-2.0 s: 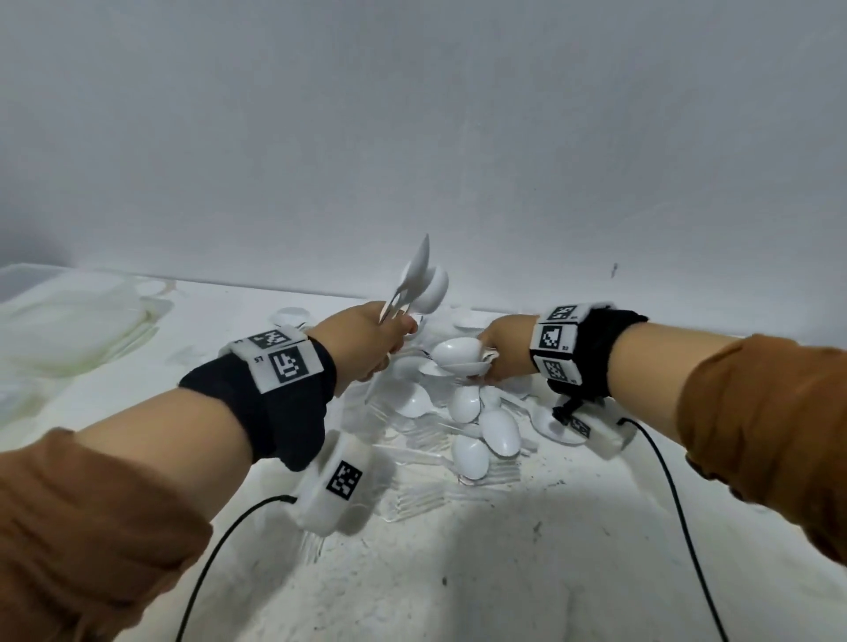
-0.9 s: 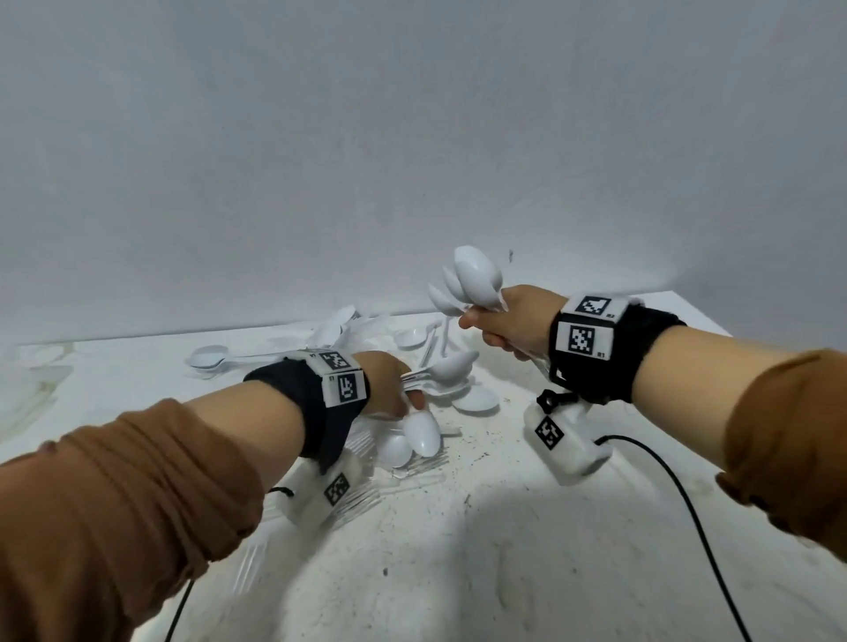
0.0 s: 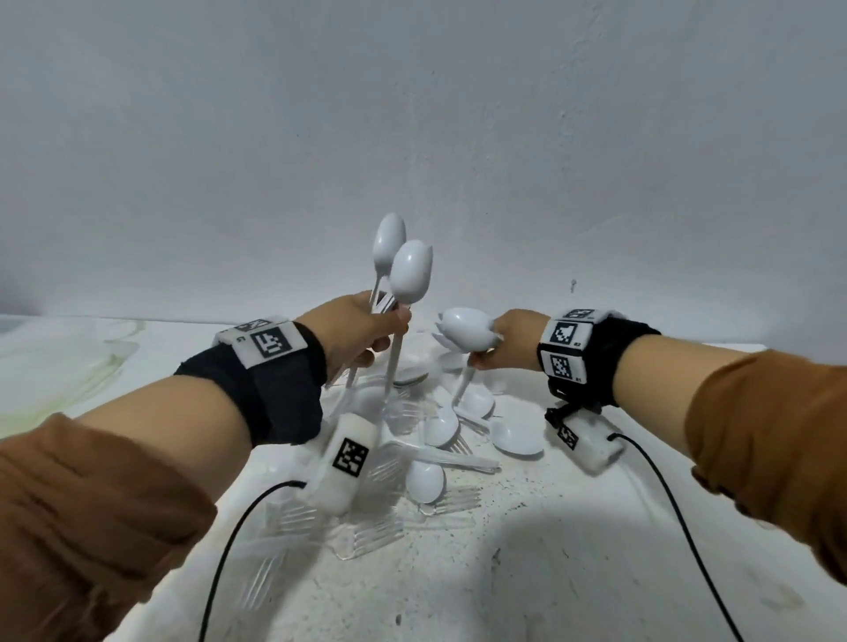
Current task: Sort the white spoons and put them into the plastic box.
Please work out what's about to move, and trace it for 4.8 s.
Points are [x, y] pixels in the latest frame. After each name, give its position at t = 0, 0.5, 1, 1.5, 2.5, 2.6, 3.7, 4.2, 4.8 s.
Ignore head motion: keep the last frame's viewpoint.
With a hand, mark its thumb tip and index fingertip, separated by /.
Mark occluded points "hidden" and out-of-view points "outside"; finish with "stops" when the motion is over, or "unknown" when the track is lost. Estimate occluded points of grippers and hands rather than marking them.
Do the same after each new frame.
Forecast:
small bunch of white plastic spoons: [393, 281] [383, 287] [410, 298] [476, 352] [490, 329] [491, 326] [453, 287] [416, 270] [407, 277]
large bunch of white plastic spoons: [468, 331] [436, 380] [484, 326] [549, 295] [567, 286] [570, 285] [516, 275] [508, 286] [465, 360]
white plastic spoon: [412, 270] [399, 284] [423, 308] hidden hidden hidden hidden hidden hidden
white plastic spoon: [441, 425] [441, 425] [441, 425] [441, 425] hidden hidden [518, 319] [463, 252] [446, 280]
left hand: [409, 313]/[402, 327] [391, 305]/[401, 325] [417, 334]/[392, 341] [459, 372]/[446, 373] [469, 355]/[464, 361] [468, 350]/[473, 353] [472, 322]/[456, 328] [431, 297]/[433, 309] [422, 309]/[428, 313]
right hand: [468, 360]/[484, 354] [462, 399]/[449, 391] [489, 358]/[486, 351] [526, 326]/[538, 348] [541, 315]/[559, 343] [545, 316]/[555, 335] [499, 318]/[482, 350] [508, 317]/[511, 327] [480, 381]/[477, 366]

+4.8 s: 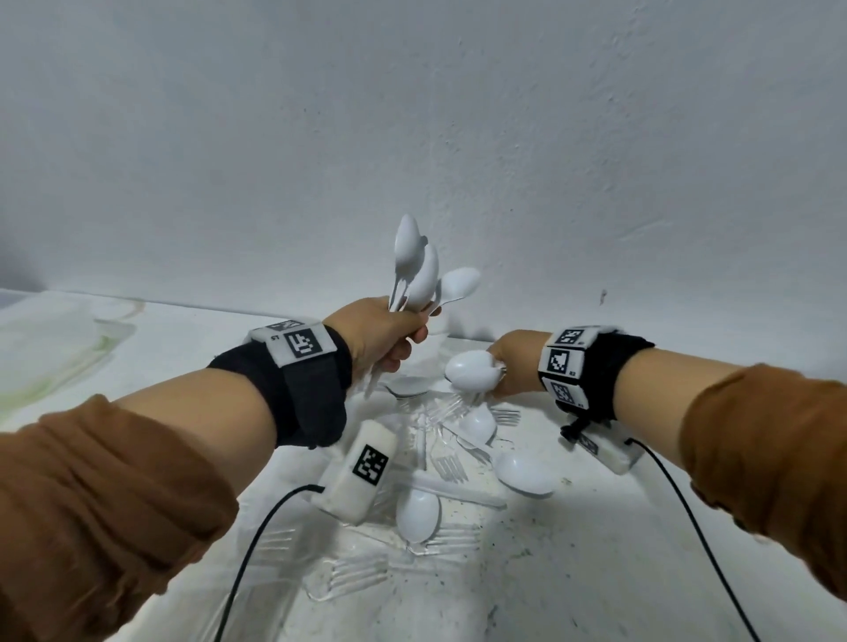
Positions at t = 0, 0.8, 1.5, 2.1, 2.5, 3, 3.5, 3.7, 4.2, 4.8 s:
small bunch of white plastic spoons: [413, 278] [412, 300] [459, 361] [518, 419] [511, 429] [491, 290] [305, 329] [269, 338] [234, 350] [174, 348]
large bunch of white plastic spoons: [474, 372] [490, 317] [492, 324] [557, 324] [581, 346] [625, 346] [447, 377] [407, 392] [398, 427] [389, 355]
white plastic spoon: [523, 474] [523, 474] [523, 474] [523, 474] [508, 480] [554, 313] [349, 324] [302, 335] [248, 338] [168, 340]
left hand: [428, 316]/[434, 320] [432, 328]/[407, 349] [448, 397]/[438, 399] [479, 437]/[465, 430] [478, 446]/[473, 432] [508, 347]/[487, 351] [332, 360]/[344, 366] [298, 369]/[303, 378] [266, 372]/[265, 395] [217, 387]/[202, 408]
right hand: [489, 398]/[487, 379] [511, 337]/[516, 332] [511, 354]/[530, 352] [557, 372]/[579, 373] [582, 397]/[612, 417] [599, 394]/[624, 437] [441, 416]/[455, 452] [419, 428]/[420, 430] [416, 467]/[433, 459] [383, 408]/[417, 408]

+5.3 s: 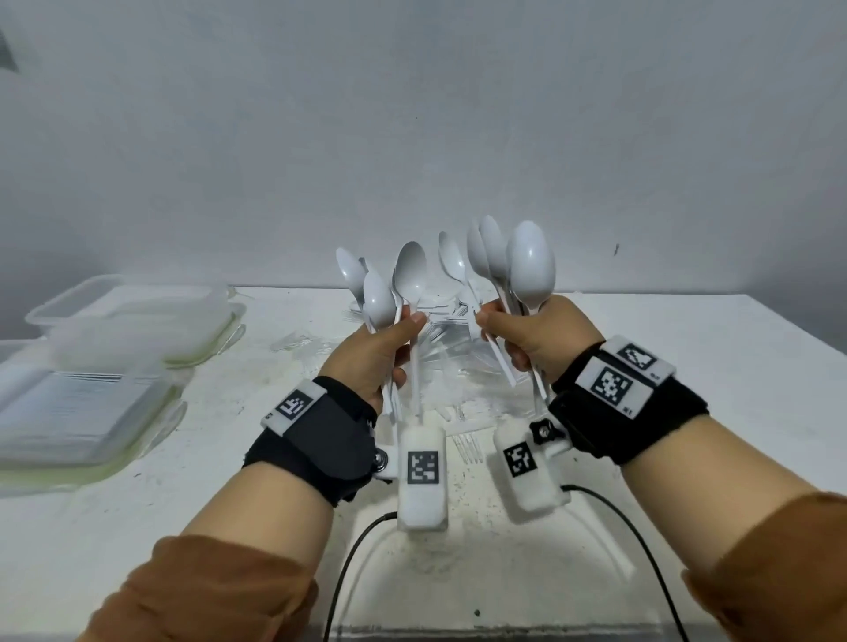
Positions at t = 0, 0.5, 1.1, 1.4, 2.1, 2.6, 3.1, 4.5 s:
small bunch of white plastic spoons: [381, 298] [395, 292] [406, 305] [383, 296] [277, 287] [253, 285] [238, 279] [241, 271]
large bunch of white plastic spoons: [512, 278] [486, 283] [500, 299] [505, 300] [427, 297] [386, 299] [383, 293] [384, 285]
left hand: [424, 313]/[413, 317] [443, 305]/[437, 303] [449, 317]/[450, 315] [433, 306]/[421, 310] [333, 307]/[321, 312] [312, 303]/[294, 306] [298, 296]/[282, 302] [297, 286]/[281, 290]
right hand: [476, 313]/[483, 325] [455, 323]/[466, 334] [477, 346]/[491, 361] [478, 347]/[484, 354] [399, 322]/[394, 333] [356, 329]/[364, 335] [347, 321]/[353, 328] [353, 303]/[347, 304]

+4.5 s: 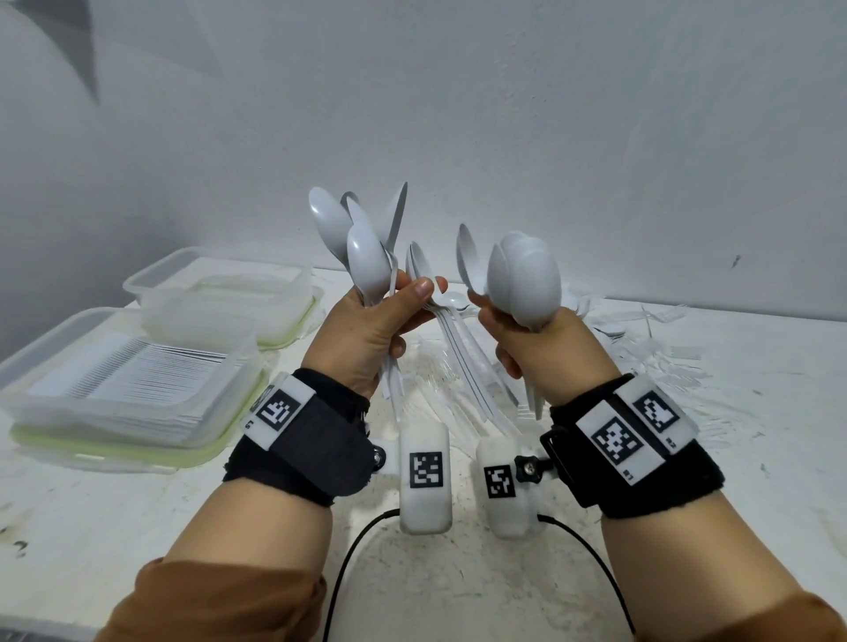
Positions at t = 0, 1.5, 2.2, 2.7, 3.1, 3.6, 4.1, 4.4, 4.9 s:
large bunch of white plastic spoons: [517, 286] [505, 275] [485, 285] [486, 274] [477, 274] [473, 276] [469, 277] [463, 280] [462, 279]
left hand: [425, 279]/[409, 283] [420, 278]/[397, 285] [426, 280]/[404, 289] [433, 284]/[410, 289] [436, 289]/[409, 290] [433, 285]/[408, 291] [440, 282]/[414, 293] [447, 291]/[419, 300] [442, 295]/[417, 299]
right hand: [480, 304]/[470, 304] [480, 297]/[471, 297] [523, 256]/[467, 327] [469, 296]/[480, 317] [461, 296]/[468, 317] [462, 287]/[460, 311] [457, 290]/[456, 300] [453, 295]/[445, 301] [453, 292]/[449, 295]

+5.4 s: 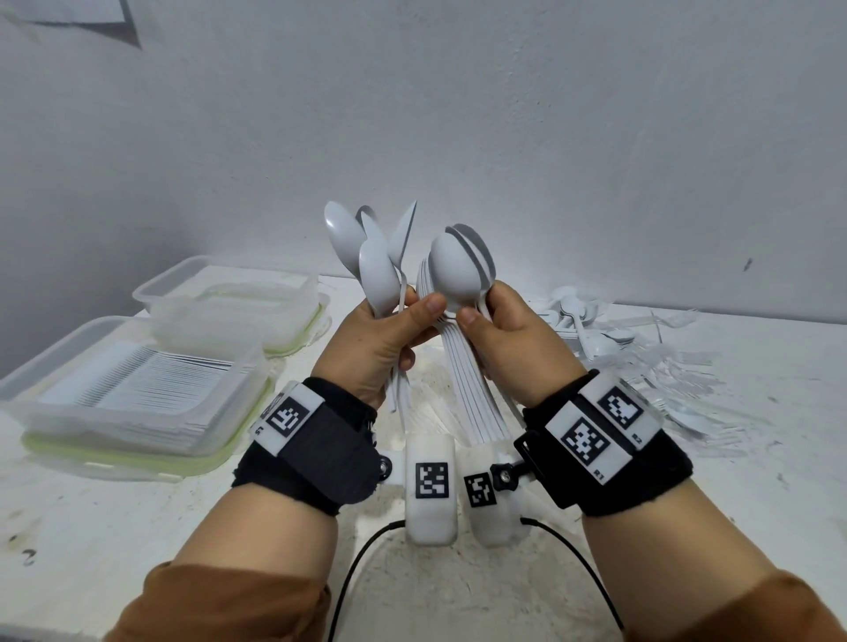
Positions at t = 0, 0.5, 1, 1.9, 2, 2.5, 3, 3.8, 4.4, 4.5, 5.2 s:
small bunch of white plastic spoons: [377, 271] [357, 268] [358, 265] [359, 264] [357, 264] [345, 265] [306, 253] [264, 249] [283, 224] [284, 222] [320, 227]
large bunch of white plastic spoons: [461, 282] [488, 271] [497, 270] [467, 286] [464, 288] [497, 270] [438, 278] [357, 300] [371, 272] [371, 270] [400, 277]
left hand: [441, 298]/[414, 306] [422, 285]/[406, 295] [426, 286]/[398, 299] [422, 281]/[400, 292] [425, 280]/[400, 292] [413, 280]/[393, 291] [378, 276]/[347, 289] [337, 280]/[312, 289] [353, 248]/[323, 260] [355, 245]/[326, 258] [390, 249]/[361, 259]
right hand: [453, 301]/[445, 292] [479, 295]/[462, 290] [464, 314]/[478, 303] [446, 313]/[446, 311] [445, 313]/[446, 320] [468, 300]/[461, 303] [421, 301]/[427, 333] [359, 308]/[344, 331] [390, 251]/[390, 274] [386, 251]/[383, 270] [406, 264]/[387, 291]

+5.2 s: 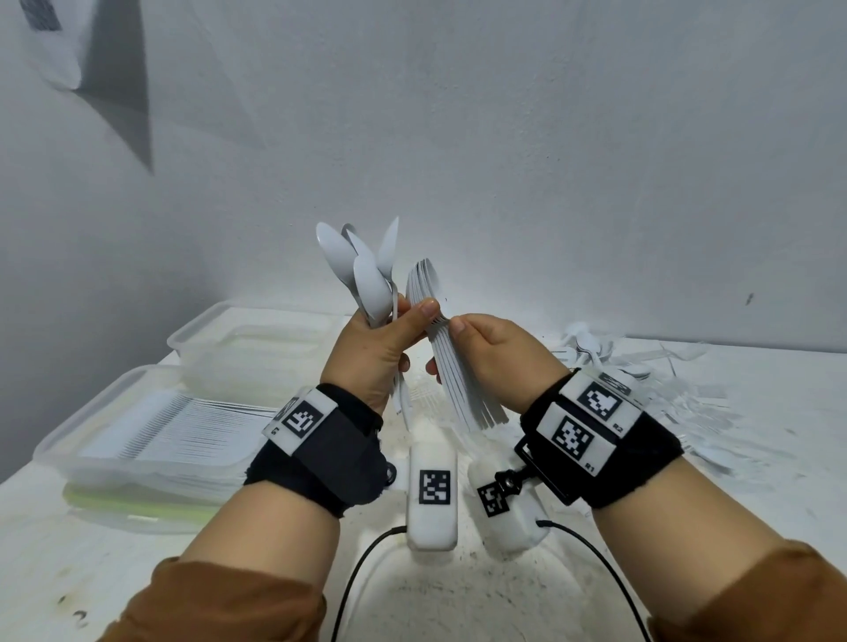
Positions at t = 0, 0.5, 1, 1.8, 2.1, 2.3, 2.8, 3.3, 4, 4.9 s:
small bunch of white plastic spoons: [369, 283] [376, 282] [376, 299] [404, 290] [406, 293] [407, 292] [399, 285] [410, 277] [400, 276] [402, 266]
large bunch of white plastic spoons: [442, 327] [446, 312] [449, 300] [456, 298] [459, 300] [460, 300] [473, 294] [477, 294] [463, 305] [462, 299]
left hand: [432, 302]/[407, 312] [431, 301]/[414, 318] [410, 303]/[412, 326] [446, 309]/[449, 328] [443, 321]/[449, 326] [442, 321]/[449, 313] [445, 305]/[444, 307] [415, 276]/[451, 309] [417, 288]/[436, 305] [432, 294]/[439, 277]
right hand: [446, 314]/[427, 339] [457, 315]/[440, 340] [436, 322]/[429, 327] [440, 314]/[439, 320] [447, 319]/[450, 325] [450, 323]/[440, 325] [461, 322]/[455, 312] [462, 323]/[457, 313] [455, 338]/[450, 330] [457, 329]/[449, 320]

